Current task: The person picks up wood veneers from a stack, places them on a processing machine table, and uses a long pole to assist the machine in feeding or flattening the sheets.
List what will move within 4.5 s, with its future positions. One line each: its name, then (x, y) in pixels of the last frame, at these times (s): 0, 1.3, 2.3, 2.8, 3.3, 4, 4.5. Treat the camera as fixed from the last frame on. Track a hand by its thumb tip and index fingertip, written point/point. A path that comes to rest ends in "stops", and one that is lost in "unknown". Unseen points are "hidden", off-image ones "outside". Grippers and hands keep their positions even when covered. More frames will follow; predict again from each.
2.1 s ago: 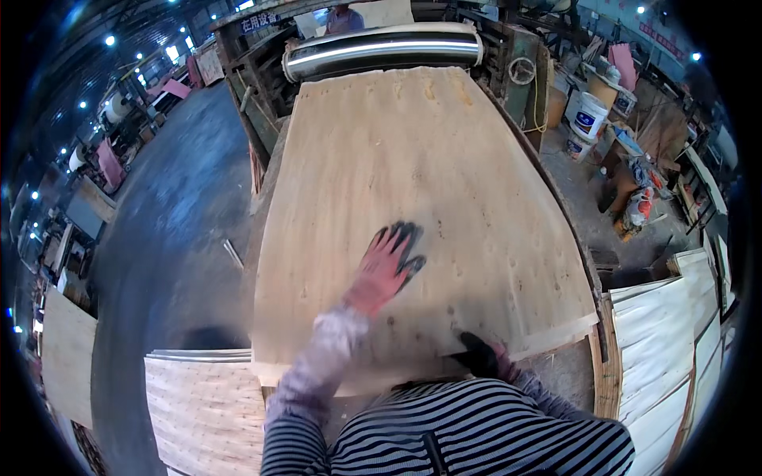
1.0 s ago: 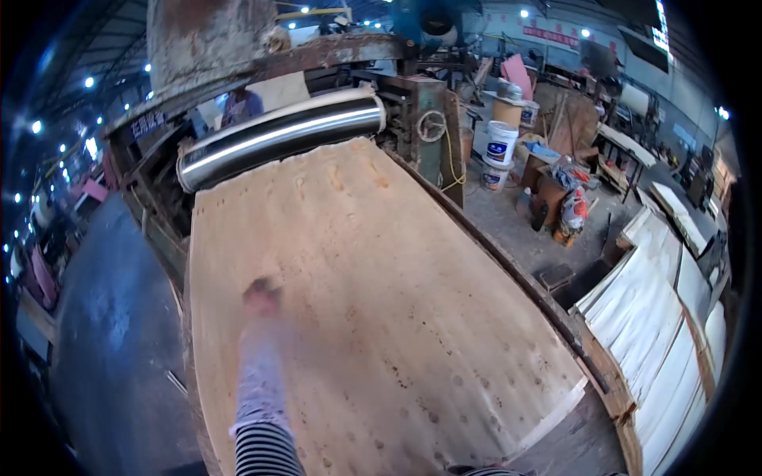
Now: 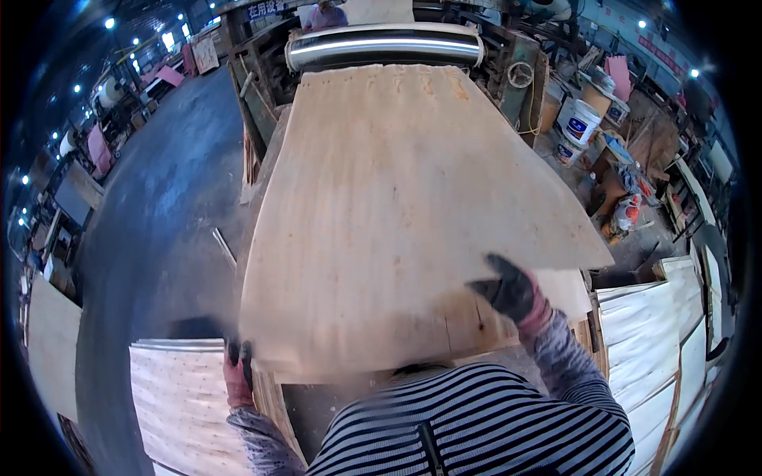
tan veneer sheet with speckles: (399, 190) (453, 155) (393, 67) (375, 58) (388, 66) hidden hidden
pale knotty veneer sheet: (476, 331) (476, 331) (402, 203) (390, 158) (398, 134) (386, 87) (375, 86)
pale knotty veneer sheet: hidden hidden hidden hidden (412, 323) (412, 323) (365, 221)
left hand: (246, 348)/(236, 333) (350, 351)/(347, 336) (345, 348)/(342, 327) (346, 357)/(343, 337) (361, 306)/(351, 283) (359, 286)/(367, 265) (272, 348)/(244, 337)
right hand: (498, 272)/(478, 264) (495, 230)/(479, 214) (493, 82)/(466, 73) (431, 63)/(418, 62) (412, 193)/(393, 197) (490, 104)/(465, 95) (431, 109)/(429, 104)

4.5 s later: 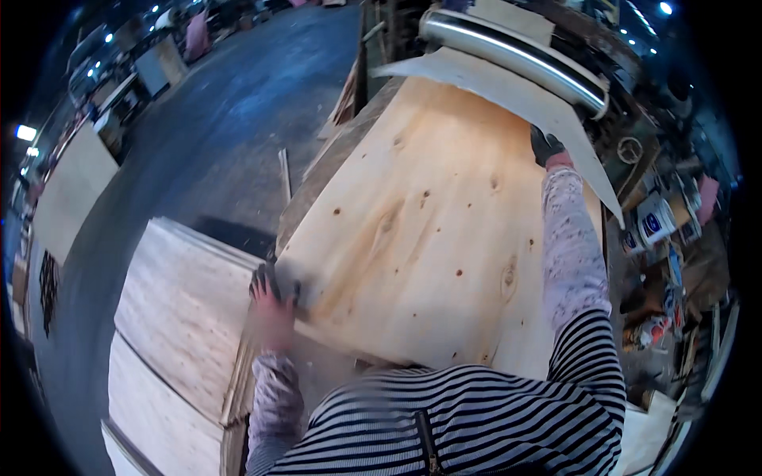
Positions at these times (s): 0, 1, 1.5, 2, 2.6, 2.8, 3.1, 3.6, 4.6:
pale knotty veneer sheet: (441, 214) (481, 213) (498, 139) (497, 102) (503, 93) hidden hidden hidden hidden
pale knotty veneer sheet: hidden (360, 306) (360, 306) (444, 223) (456, 214) (464, 202) (488, 174) (497, 89) (509, 88)
pale knotty veneer sheet: hidden hidden hidden hidden (361, 301) (361, 301) (361, 301) (445, 205) (450, 205)
left hand: (292, 291)/(270, 269) (257, 177)/(267, 174) (285, 235)/(287, 223) (273, 305)/(268, 291) (319, 208)/(308, 180) (296, 204)/(289, 180) (291, 271)/(287, 259) (273, 293)/(275, 272) (285, 215)/(292, 206)
right hand: (542, 138)/(541, 131) (456, 355)/(449, 334) (577, 221)/(564, 203) (540, 147)/(536, 150) (449, 311)/(417, 325) (479, 315)/(450, 311) (545, 265)/(536, 247) (546, 128)/(536, 113) (500, 305)/(481, 295)

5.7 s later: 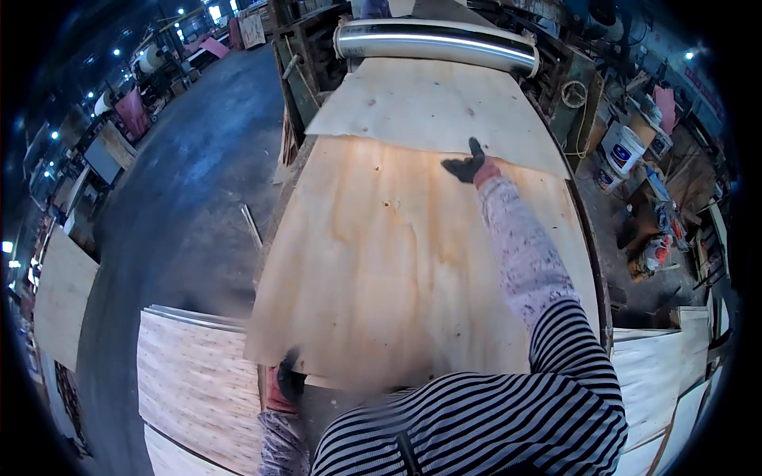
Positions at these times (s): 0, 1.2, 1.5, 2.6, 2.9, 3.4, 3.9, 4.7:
veneer sheet with orange streaks: (405, 244) (430, 141) (420, 101) (438, 70) hidden hidden hidden hidden
veneer sheet with brown grain: hidden (413, 287) (410, 241) (435, 192) (436, 171) (407, 104) (422, 103) hidden
smooth tan veneer sheet: hidden hidden hidden (382, 349) (382, 349) (398, 248) (392, 263) (395, 237)
left hand: (305, 367)/(296, 350) (276, 346)/(259, 331) (272, 356)/(260, 340) (285, 285)/(288, 276) (274, 278)/(283, 267) (293, 365)/(279, 346) (282, 340)/(272, 333) (238, 291)/(233, 272)
right hand: (467, 140)/(454, 145) (498, 177)/(481, 171) (477, 124)/(463, 120) (473, 336)/(448, 349) (496, 281)/(490, 270) (495, 131)/(481, 124) (484, 216)/(464, 213) (466, 364)/(444, 370)

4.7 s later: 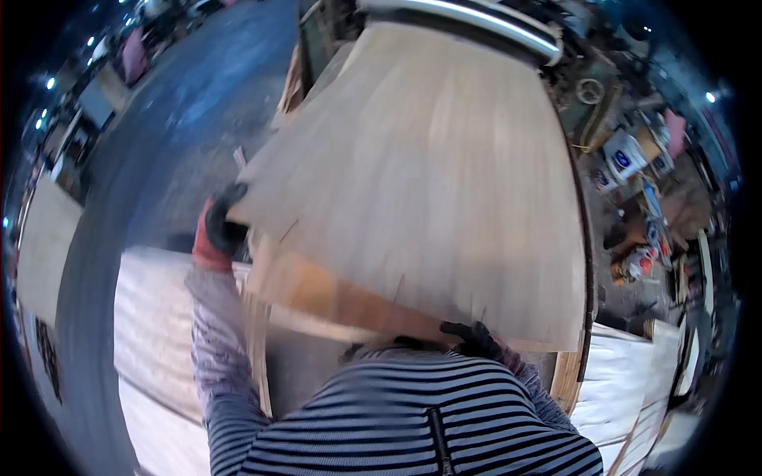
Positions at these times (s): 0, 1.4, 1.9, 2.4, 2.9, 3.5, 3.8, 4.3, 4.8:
smooth tan veneer sheet: (429, 173) (490, 47) hidden hidden hidden hidden hidden hidden hidden
orange and gray veneer sheet: (321, 292) (467, 167) (486, 115) (464, 67) (468, 71) hidden hidden hidden hidden
orange and gray veneer sheet: hidden hidden (427, 194) (427, 194) (427, 194) (444, 208) (453, 208) (476, 120) (456, 75)
cream veneer sheet with gray knots: hidden hidden hidden hidden hidden hidden hidden (446, 248) (433, 199)
left hand: (244, 213)/(242, 191) (297, 203)/(314, 207) (296, 232)/(306, 222) (318, 311)/(307, 292) (366, 290)/(353, 265) (381, 325)/(402, 303) (387, 307)/(406, 292) (383, 289)/(386, 269) (364, 320)/(370, 315)
right hand: (472, 321)/(447, 326) (454, 276)/(430, 287) (519, 222)/(510, 212) (503, 117)/(502, 119) (500, 189)/(482, 183) (483, 315)/(463, 324) (504, 339)/(478, 341) (509, 194)/(497, 192) (494, 139)/(479, 135)

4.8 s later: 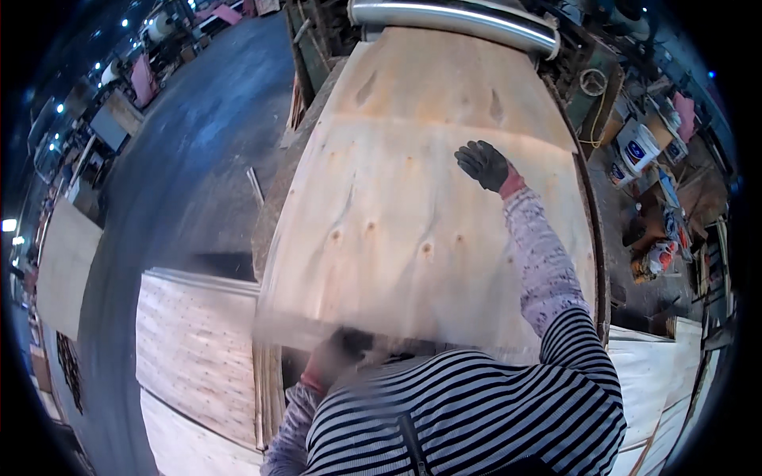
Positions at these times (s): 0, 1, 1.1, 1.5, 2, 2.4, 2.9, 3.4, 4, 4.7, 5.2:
cream veneer sheet with gray knots: (417, 220) (449, 173) (452, 152) (465, 97) (455, 74) hidden hidden hidden hidden hidden hidden
white veneer sheet with gray-stained end: hidden (426, 330) (426, 330) (426, 330) (426, 330) (458, 260) (487, 185) (466, 100) (442, 72) hidden hidden
white veneer sheet with gray-stained end: hidden hidden hidden hidden hidden hidden (417, 322) (417, 322) (423, 215) (453, 166) (476, 93)
left hand: (354, 342)/(363, 336) (335, 252)/(342, 271) (343, 217)/(344, 241) (366, 279)/(375, 273) (348, 315)/(346, 289) (362, 343)/(369, 308) (351, 272)/(367, 257) (340, 285)/(335, 258) (276, 300)/(270, 289) (225, 257)/(225, 241) (291, 215)/(285, 202)
right hand: (487, 147)/(471, 144) (497, 296)/(485, 288) (504, 256)/(492, 247) (501, 151)/(490, 151) (489, 222)/(472, 219) (488, 343)/(470, 345) (501, 282)/(481, 295) (505, 153)/(490, 155) (504, 235)/(483, 232) (489, 336)/(471, 330) (517, 181)/(505, 180)

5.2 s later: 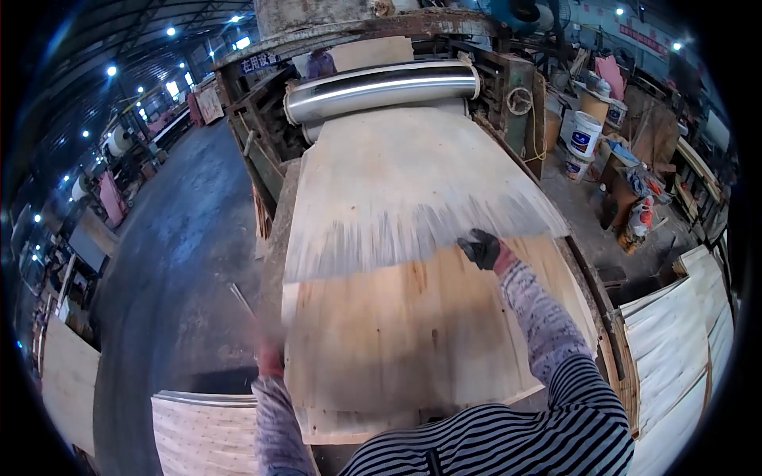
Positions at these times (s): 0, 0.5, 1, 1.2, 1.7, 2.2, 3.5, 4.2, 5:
white veneer sheet with gray-stained end: (405, 190) (380, 166) (380, 166) hidden hidden hidden hidden hidden hidden
veneer sheet with reddish streaks: (411, 327) (394, 287) (409, 267) (422, 261) (417, 213) (412, 160) hidden hidden hidden
veneer sheet with blue-gray streaks: hidden hidden hidden hidden (415, 365) (415, 304) (407, 241) (499, 272) (513, 217)
long dark wooden pole: (566, 238) (566, 238) (566, 238) (566, 238) (566, 238) (566, 238) (566, 238) (590, 255) (651, 205)
left hand: (281, 328)/(272, 317) (286, 413)/(276, 403) (296, 381)/(292, 369) (291, 380)/(296, 370) (279, 347)/(277, 334) (291, 418)/(291, 413) (270, 362)/(264, 347) (470, 379)/(464, 362) (589, 381)/(578, 383)
right hand: (475, 232)/(464, 235) (452, 251)/(440, 250) (491, 377)/(474, 386) (504, 403)/(484, 401) (479, 289)/(466, 291) (455, 235)/(452, 239) (468, 352)/(450, 361) (599, 331)/(606, 317) (564, 233)/(556, 235)

